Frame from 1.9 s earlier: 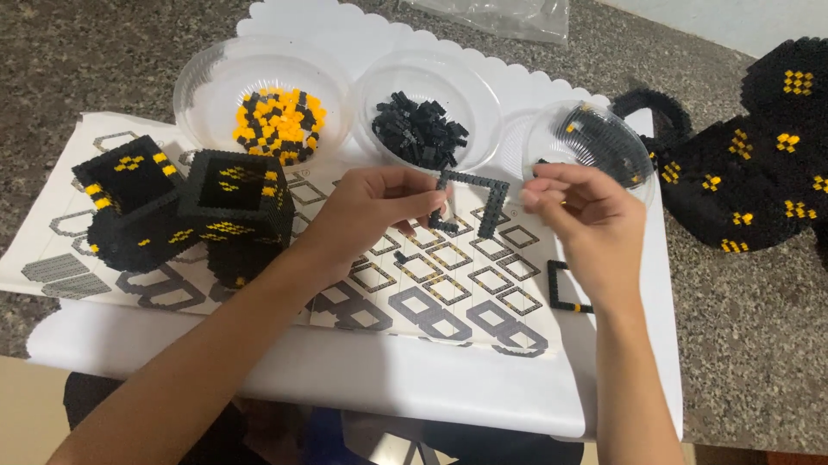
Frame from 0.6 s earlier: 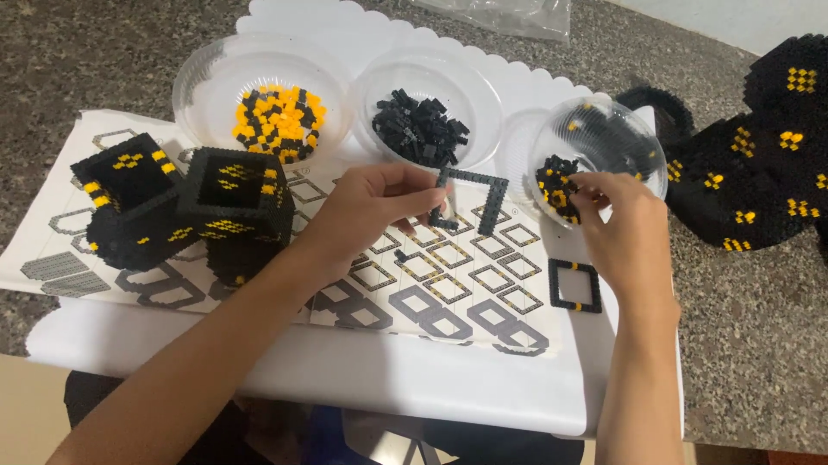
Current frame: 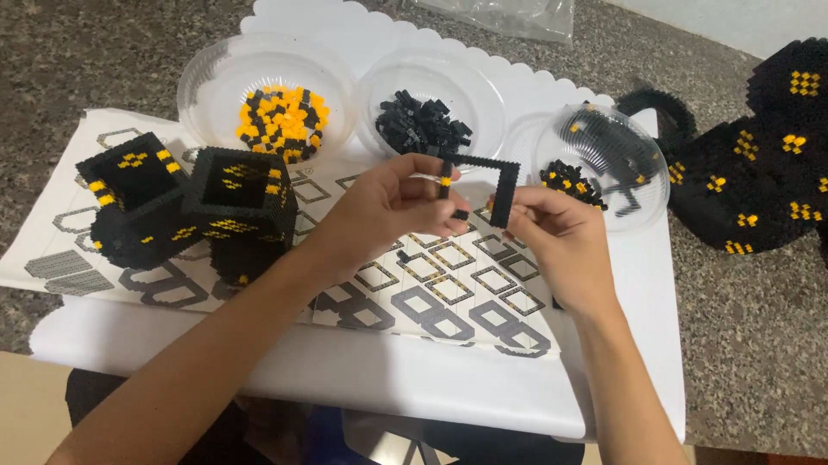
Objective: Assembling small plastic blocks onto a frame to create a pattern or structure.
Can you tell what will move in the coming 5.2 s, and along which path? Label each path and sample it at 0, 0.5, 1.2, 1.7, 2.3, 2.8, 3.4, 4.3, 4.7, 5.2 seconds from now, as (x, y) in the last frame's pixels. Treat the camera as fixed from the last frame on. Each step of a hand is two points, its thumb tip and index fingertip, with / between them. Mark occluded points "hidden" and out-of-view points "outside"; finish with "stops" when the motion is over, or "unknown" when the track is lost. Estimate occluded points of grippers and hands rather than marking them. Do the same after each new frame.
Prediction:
black open square block frame: (477, 190) (481, 188) (480, 194) (479, 194) (477, 192) (478, 193) (481, 194) (483, 194) (476, 196) (464, 227)
tiny yellow and black block piece: hidden (476, 211) (470, 219) (469, 221) (468, 219) (470, 217) (472, 218) (473, 218) (469, 221) (455, 247)
left hand: (455, 208)/(457, 184) (453, 209)/(452, 189) (455, 215)/(446, 189) (458, 220)/(449, 192) (457, 220)/(448, 190) (459, 227)/(450, 190) (457, 227)/(453, 194) (459, 225)/(450, 196) (454, 228)/(448, 200) (442, 234)/(437, 205)
right hand: (502, 216)/(497, 203) (483, 223)/(477, 207) (478, 228)/(478, 202) (477, 229)/(478, 205) (480, 224)/(479, 205) (479, 224)/(478, 204) (481, 226)/(479, 205) (484, 226)/(483, 206) (480, 230)/(479, 207) (507, 199)/(492, 179)

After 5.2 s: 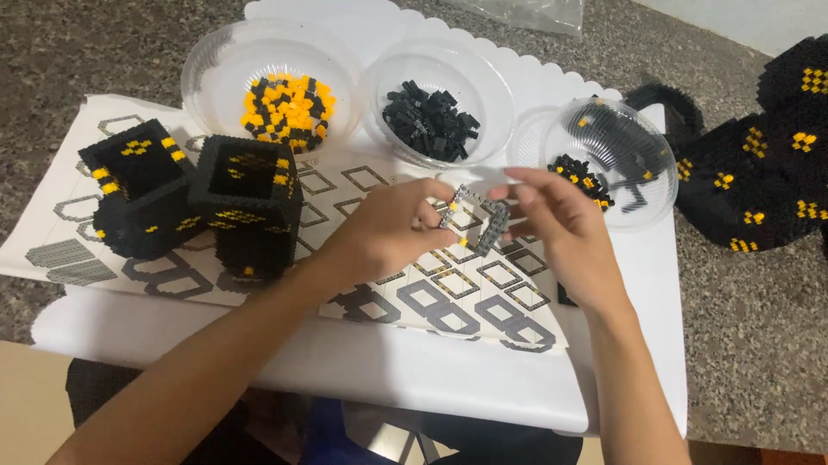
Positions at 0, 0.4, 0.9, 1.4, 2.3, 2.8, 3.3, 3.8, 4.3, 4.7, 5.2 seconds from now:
small white plastic hammer: hidden (442, 187) (477, 214) (479, 213) (471, 223) (487, 219) (476, 221) (488, 221) (475, 229) (476, 229) (491, 223)
left hand: (452, 228)/(446, 198) (424, 202)/(416, 191) (442, 209)/(438, 230) (449, 206)/(454, 216) (450, 216)/(449, 216) (460, 216)/(468, 215) (454, 217)/(452, 215) (462, 220)/(457, 239) (458, 218)/(456, 231) (458, 219)/(463, 223) (469, 220)/(481, 220)
right hand: (517, 194)/(502, 173) (503, 212)/(496, 194) (495, 232)/(486, 198) stops

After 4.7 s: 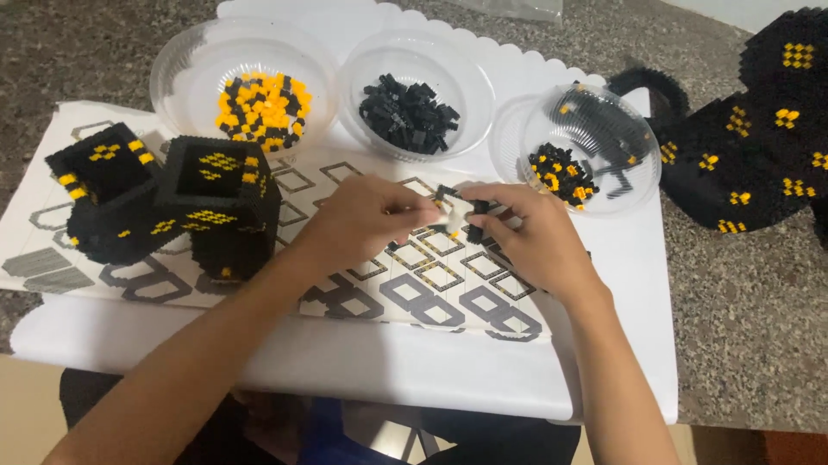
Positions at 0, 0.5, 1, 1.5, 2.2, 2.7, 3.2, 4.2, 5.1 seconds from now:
black open square block frame: (459, 214) (457, 213) (455, 213) (442, 223) (450, 215) (449, 212) (441, 196) (452, 193) (453, 193)
small white plastic hammer: (448, 218) (462, 212) (446, 223) (432, 186) (434, 201) stops
tiny yellow and black block piece: (454, 235) (454, 232) (446, 236) (439, 240) (444, 237) (442, 234) (431, 221) (446, 219) (447, 219)
left hand: (432, 210)/(439, 214) (444, 210)/(457, 210) (430, 218)/(437, 228) (412, 186)/(415, 183) (424, 202)/(427, 190) (421, 197)/(427, 187) (427, 191)/(427, 170) (431, 189)/(428, 168) (432, 185)/(428, 166)
right hand: (477, 221)/(461, 191) (479, 221)/(461, 192) (473, 223)/(466, 191) (454, 228)/(454, 186) (478, 212)/(488, 164) (484, 208)/(497, 160) (488, 199)/(499, 157) (486, 196)/(484, 171) (486, 197)/(485, 170)

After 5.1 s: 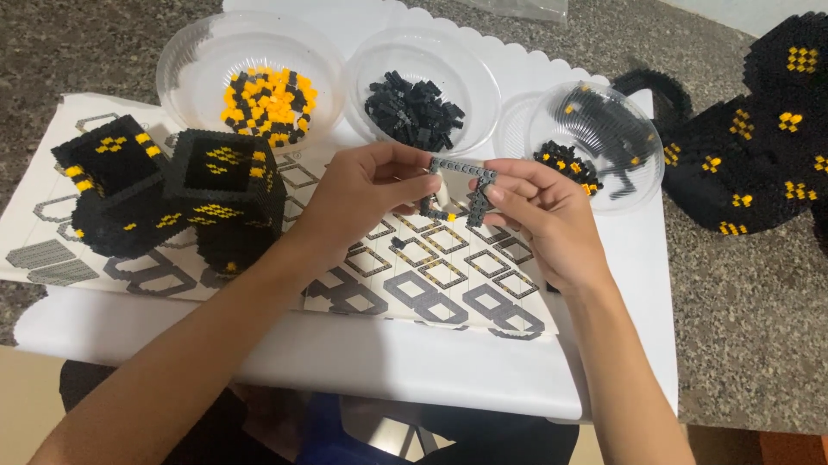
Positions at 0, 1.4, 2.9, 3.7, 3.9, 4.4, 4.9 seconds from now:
black open square block frame: (458, 191) (462, 181) (487, 155) (488, 157) (486, 160) (485, 163) (480, 164)
tiny yellow and black block piece: (452, 217) (448, 207) (494, 123) (503, 129) (500, 131) (500, 134) (491, 132)
left hand: (438, 183)/(434, 164) (441, 170)/(437, 139) (382, 76)/(394, 84) (451, 161)/(455, 134) (451, 172)/(445, 134) (450, 174)/(443, 137) (446, 177)/(445, 150)
right hand: (491, 195)/(490, 169) (496, 192)/(496, 163) (497, 192)/(496, 151) (494, 190)/(496, 158) (491, 194)/(495, 162) (488, 200)/(491, 165) (510, 179)/(489, 158)

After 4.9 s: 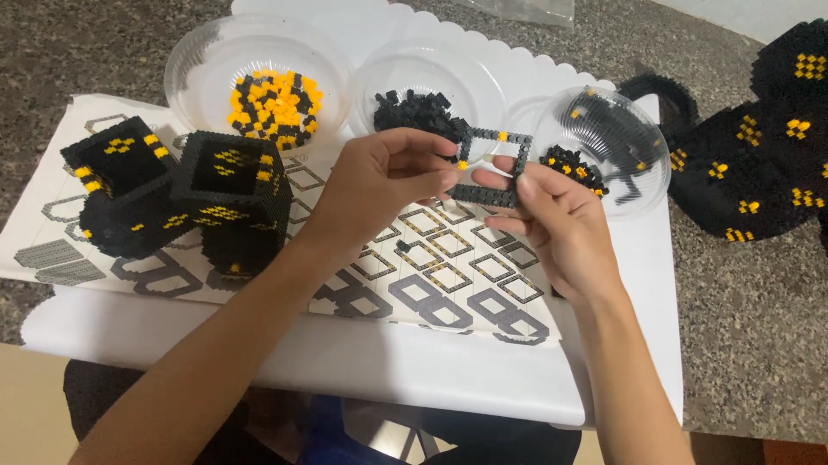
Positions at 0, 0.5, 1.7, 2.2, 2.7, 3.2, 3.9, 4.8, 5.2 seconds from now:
black open square block frame: (490, 168) (495, 169) (515, 159) (531, 162) (509, 190) (485, 213) (483, 208) (493, 189) (492, 193)
tiny yellow and black block piece: (502, 136) (504, 137) (519, 129) (530, 133) (489, 174) (455, 206) (453, 204) (465, 187) (465, 189)
left hand: (456, 180)/(455, 153) (462, 189)/(461, 160) (450, 198)/(460, 192) (437, 181)/(456, 175) (432, 165)/(462, 159) (469, 181)/(473, 200) (465, 179)/(466, 197) (461, 178)/(461, 178) (462, 179)/(462, 179)
right hand: (520, 183)/(498, 162) (541, 192)/(504, 160) (552, 183)/(531, 150) (567, 176)/(547, 147) (551, 180)/(534, 164) (538, 182)/(500, 177) (527, 201)/(525, 175) (544, 184)/(541, 167) (539, 188)/(548, 166)

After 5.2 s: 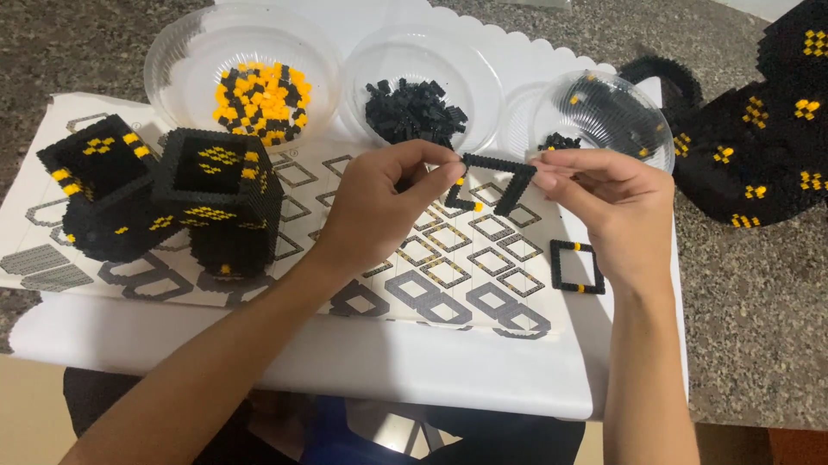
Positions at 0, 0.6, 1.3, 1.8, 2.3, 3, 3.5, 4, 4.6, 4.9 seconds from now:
right hand: (536, 178)/(546, 154) (536, 179)/(544, 158) (533, 180)/(542, 159) (527, 178)/(533, 159) (522, 177)/(518, 159) (521, 180)/(521, 163) (528, 176)/(528, 160) stops

